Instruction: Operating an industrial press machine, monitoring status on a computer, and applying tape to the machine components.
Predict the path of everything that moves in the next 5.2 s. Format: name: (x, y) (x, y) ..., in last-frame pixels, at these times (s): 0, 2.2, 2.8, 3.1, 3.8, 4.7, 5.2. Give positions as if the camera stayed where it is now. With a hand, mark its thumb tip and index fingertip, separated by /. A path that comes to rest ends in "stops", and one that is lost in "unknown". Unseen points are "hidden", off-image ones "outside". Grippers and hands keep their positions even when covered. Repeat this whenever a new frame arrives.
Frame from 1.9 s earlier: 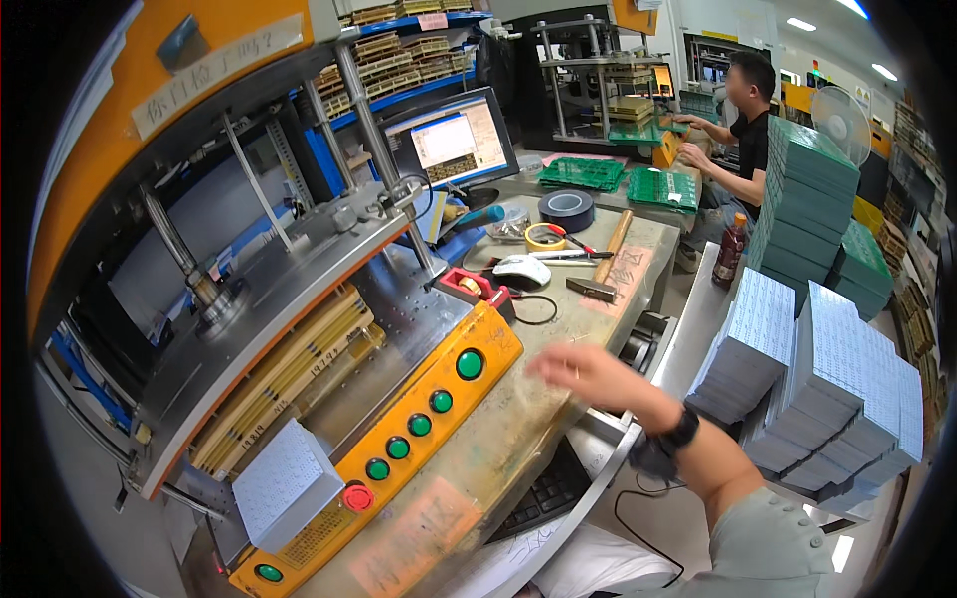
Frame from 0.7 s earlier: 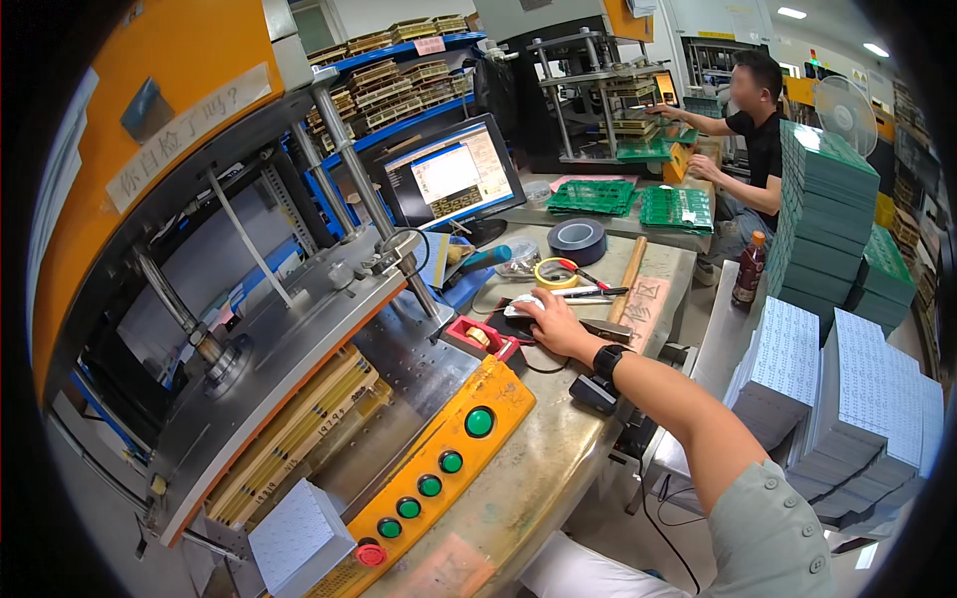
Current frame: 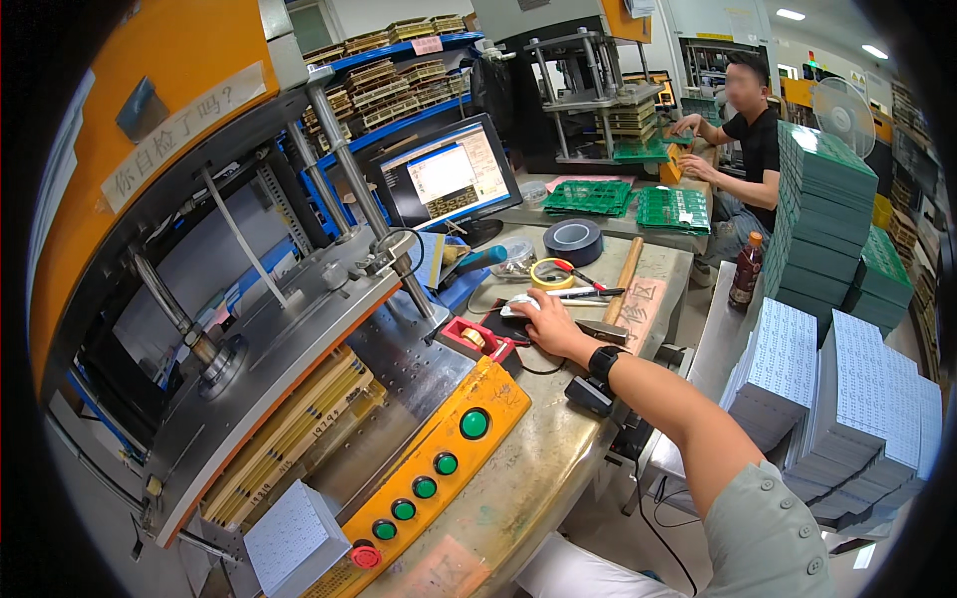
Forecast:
left hand: outside outside outside (189, 551)/(191, 532) (208, 477)/(192, 462) (197, 454)/(186, 442) (200, 465)/(194, 454)
right hand: (530, 330)/(515, 307) outside outside (153, 477)/(175, 472) (155, 470)/(152, 441) (159, 468)/(170, 449) (162, 481)/(162, 464)

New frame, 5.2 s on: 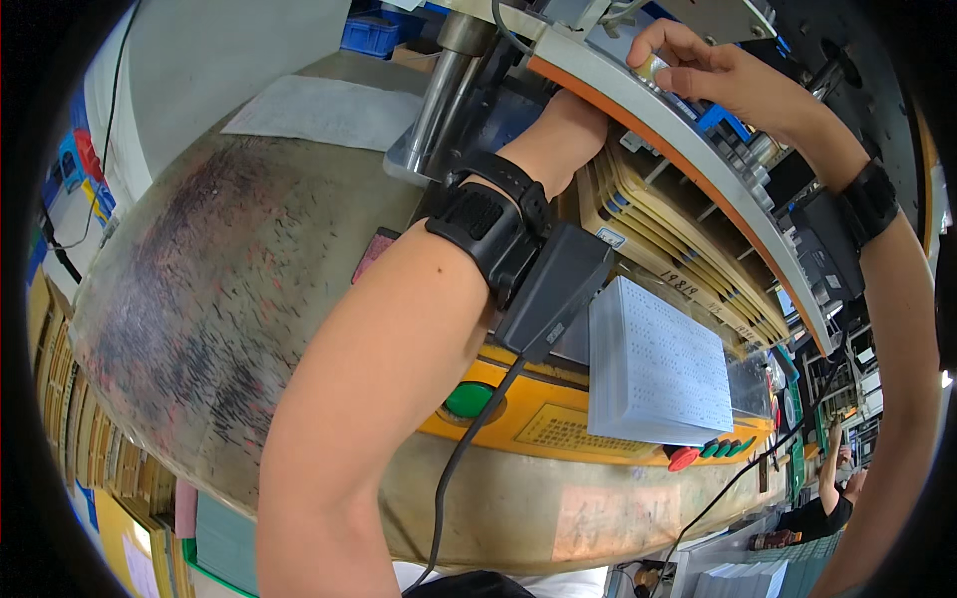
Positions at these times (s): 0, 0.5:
left hand: (597, 117)/(591, 97) (624, 107)/(616, 98)
right hand: (654, 72)/(633, 59) (656, 81)/(664, 86)

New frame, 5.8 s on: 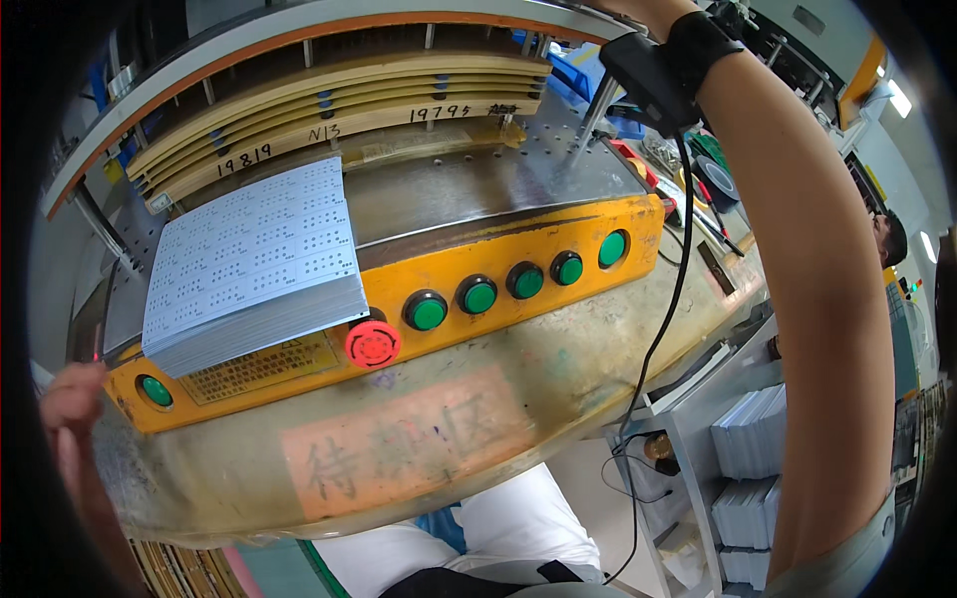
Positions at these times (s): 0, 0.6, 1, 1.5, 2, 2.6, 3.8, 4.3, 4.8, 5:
left hand: (80, 441)/(96, 366) (589, 107)/(570, 96) (576, 51)/(583, 38) (570, 43)/(574, 39) (602, 7)/(573, 12) (621, 11)/(566, 31) (621, 12)/(563, 12) (617, 48)/(572, 45) (623, 51)/(578, 53) (633, 52)/(590, 49)
right hand: outside outside outside outside outside outside outside outside/(560, 2) outside/(550, 5) outside/(570, 5)

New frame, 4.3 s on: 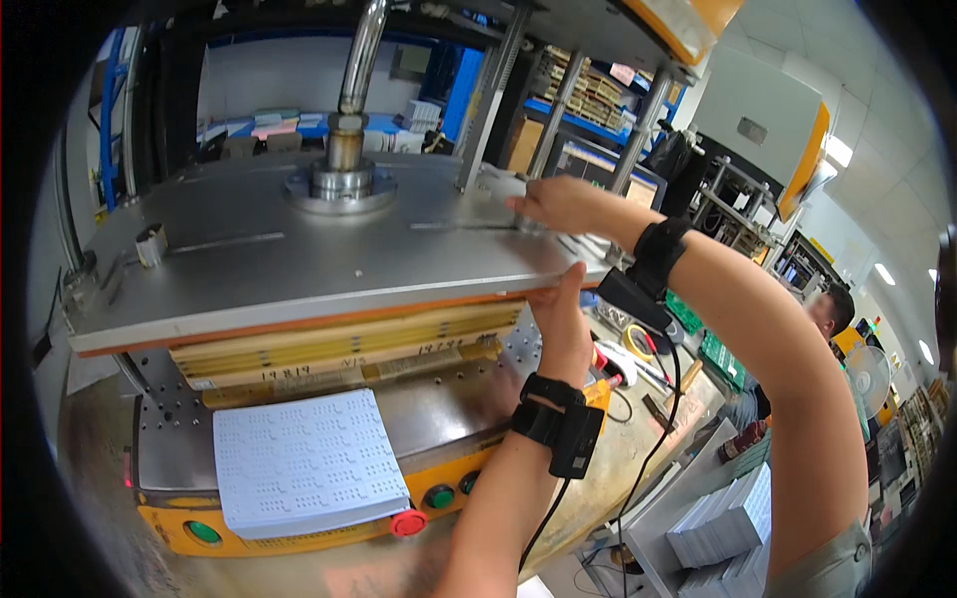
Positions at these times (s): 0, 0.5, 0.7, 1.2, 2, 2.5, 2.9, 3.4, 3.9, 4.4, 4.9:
left hand: (579, 268)/(542, 254) (583, 268)/(546, 256) (591, 267)/(556, 253) (585, 267)/(561, 254) (576, 268)/(557, 260) (580, 270)/(550, 260) (582, 269)/(559, 256) (582, 270)/(557, 255) (575, 266)/(559, 261) (577, 269)/(550, 258) (568, 269)/(550, 257)
right hand: (506, 203)/(534, 204) (510, 212)/(527, 214) (520, 207)/(542, 208) (523, 201)/(548, 210) (544, 225)/(533, 215) (536, 219)/(531, 216) stops

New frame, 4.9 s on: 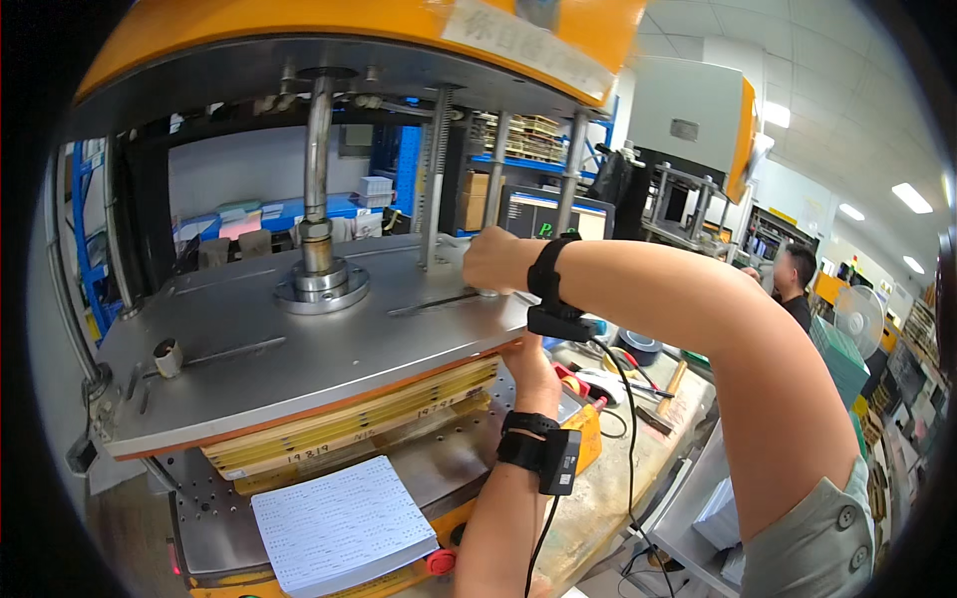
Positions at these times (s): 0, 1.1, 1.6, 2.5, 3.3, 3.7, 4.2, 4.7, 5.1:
yellow tape roll: (625, 359) (625, 359) (625, 359) (625, 359) (625, 359) (625, 359) (622, 359) (635, 305) (621, 385)
blue and yellow sticker sheet: hidden hidden (553, 291) (554, 266) (565, 271) (565, 307) stops
left hand: (536, 314)/(519, 306) (513, 313)/(508, 309) (557, 539)/(567, 526) outside outside outside outside (319, 569)/(342, 560) (320, 542)/(326, 533)
right hand: (500, 279)/(497, 277) (516, 251)/(510, 237) (593, 291)/(585, 291) (564, 276)/(552, 268) (565, 275)/(552, 268) (611, 307)/(611, 311) (621, 370)/(621, 371) (656, 304)/(641, 299) (660, 395)/(639, 391)

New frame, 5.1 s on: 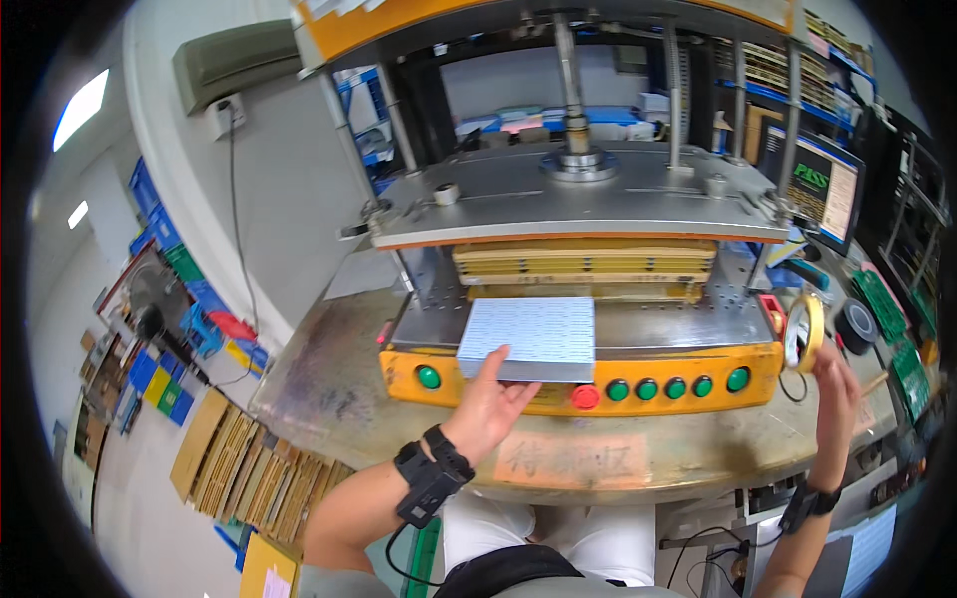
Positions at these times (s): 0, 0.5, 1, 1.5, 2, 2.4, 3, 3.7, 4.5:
stack of white circuit boards: (528, 338) (390, 423) (314, 390) (333, 385) stops
yellow tape roll: (803, 332) (715, 435) (664, 450) (662, 450) (603, 460) (580, 454) (579, 444) (542, 442) (542, 437)
left hand: (504, 348)/(514, 350) (355, 445)/(373, 433) (293, 403)/(301, 400) (297, 412)/(318, 428) (580, 492)/(570, 482) (521, 412)/(555, 419) (538, 425)/(545, 440) (525, 477)/(532, 464) (309, 514)/(334, 510)
right hand: (833, 365)/(819, 351) (727, 470)/(722, 466) (653, 489)/(655, 484) (646, 493)/(644, 485) (578, 525)/(574, 510) (634, 473)/(616, 450) (620, 461)/(603, 439) (590, 428)/(618, 438) (356, 555)/(334, 543)

